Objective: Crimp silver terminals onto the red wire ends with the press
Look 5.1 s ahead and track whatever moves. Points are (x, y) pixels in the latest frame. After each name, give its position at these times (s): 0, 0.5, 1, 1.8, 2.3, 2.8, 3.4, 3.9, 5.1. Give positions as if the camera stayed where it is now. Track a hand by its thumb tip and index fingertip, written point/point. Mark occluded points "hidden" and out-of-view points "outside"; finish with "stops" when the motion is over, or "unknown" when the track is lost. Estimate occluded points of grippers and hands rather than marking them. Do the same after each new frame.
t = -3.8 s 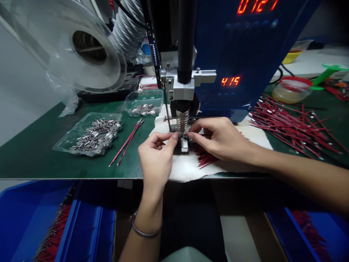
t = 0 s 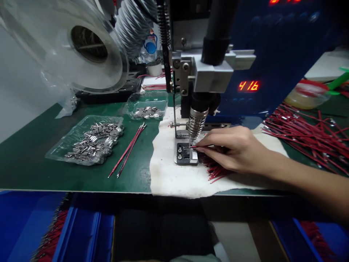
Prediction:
red wire: (196, 147) (196, 148) (198, 146) (198, 147) (199, 147) (199, 147) (199, 147) (212, 145) (212, 147)
right hand: (202, 151)/(197, 152) (203, 150)/(198, 151) (203, 151)/(198, 150) (208, 150)/(199, 151) (208, 150)/(199, 153) (207, 150)/(198, 152) (205, 154)/(199, 148) (228, 146)/(217, 142) (232, 150)/(230, 152)

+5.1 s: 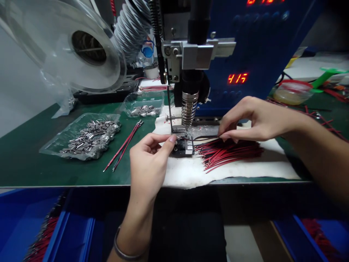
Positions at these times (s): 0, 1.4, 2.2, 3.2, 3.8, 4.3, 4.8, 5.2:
red wire: (206, 138) (200, 137) (195, 136) stops
left hand: (177, 136)/(173, 139) (179, 137)/(175, 141) (180, 136)/(177, 140) (183, 137)/(179, 140) stops
right hand: (225, 138)/(223, 141) (212, 138)/(212, 140) (208, 140)/(201, 140) (199, 137)/(194, 139) (197, 137)/(191, 140) stops

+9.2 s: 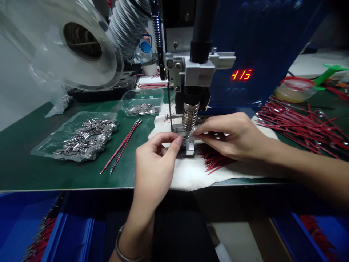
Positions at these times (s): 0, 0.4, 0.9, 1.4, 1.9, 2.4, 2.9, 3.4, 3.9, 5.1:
silver terminal: (185, 138) (186, 138) (185, 137) (185, 137) (186, 137) (185, 137) (185, 137) (185, 137) (185, 137) (178, 137)
left hand: (182, 139)/(180, 141) (182, 138)/(180, 141) (182, 139)/(180, 142) (183, 139)/(179, 141) (183, 138)/(180, 141) (183, 139)/(180, 141) (183, 138)/(180, 140) (183, 138)/(180, 141) (182, 139)/(180, 142) (165, 132)/(173, 142)
right hand: (201, 138)/(194, 141) (201, 137)/(194, 141) (203, 138)/(195, 141) (202, 136)/(194, 141) (202, 137)/(194, 139) (200, 138)/(193, 139) (199, 138)/(192, 139) (199, 137)/(192, 139) (199, 137)/(193, 140) (205, 140)/(203, 142)

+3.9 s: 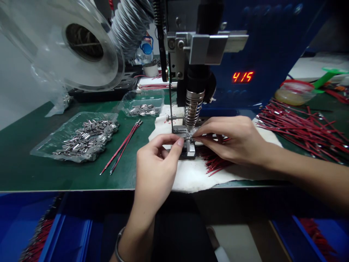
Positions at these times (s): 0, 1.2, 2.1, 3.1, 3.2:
red wire: (195, 137) (195, 139) (201, 150) (170, 142) (145, 138)
silver terminal: (187, 138) (179, 139) (190, 149) (138, 114) (133, 104)
left hand: (184, 141)/(181, 143) (166, 133)/(174, 144) (205, 160)/(212, 154) (173, 144)/(171, 143) (150, 137)/(148, 136)
right hand: (201, 138)/(195, 141) (206, 141)/(205, 143) (215, 150)/(198, 152) (204, 161)/(200, 149) (206, 148)/(202, 144)

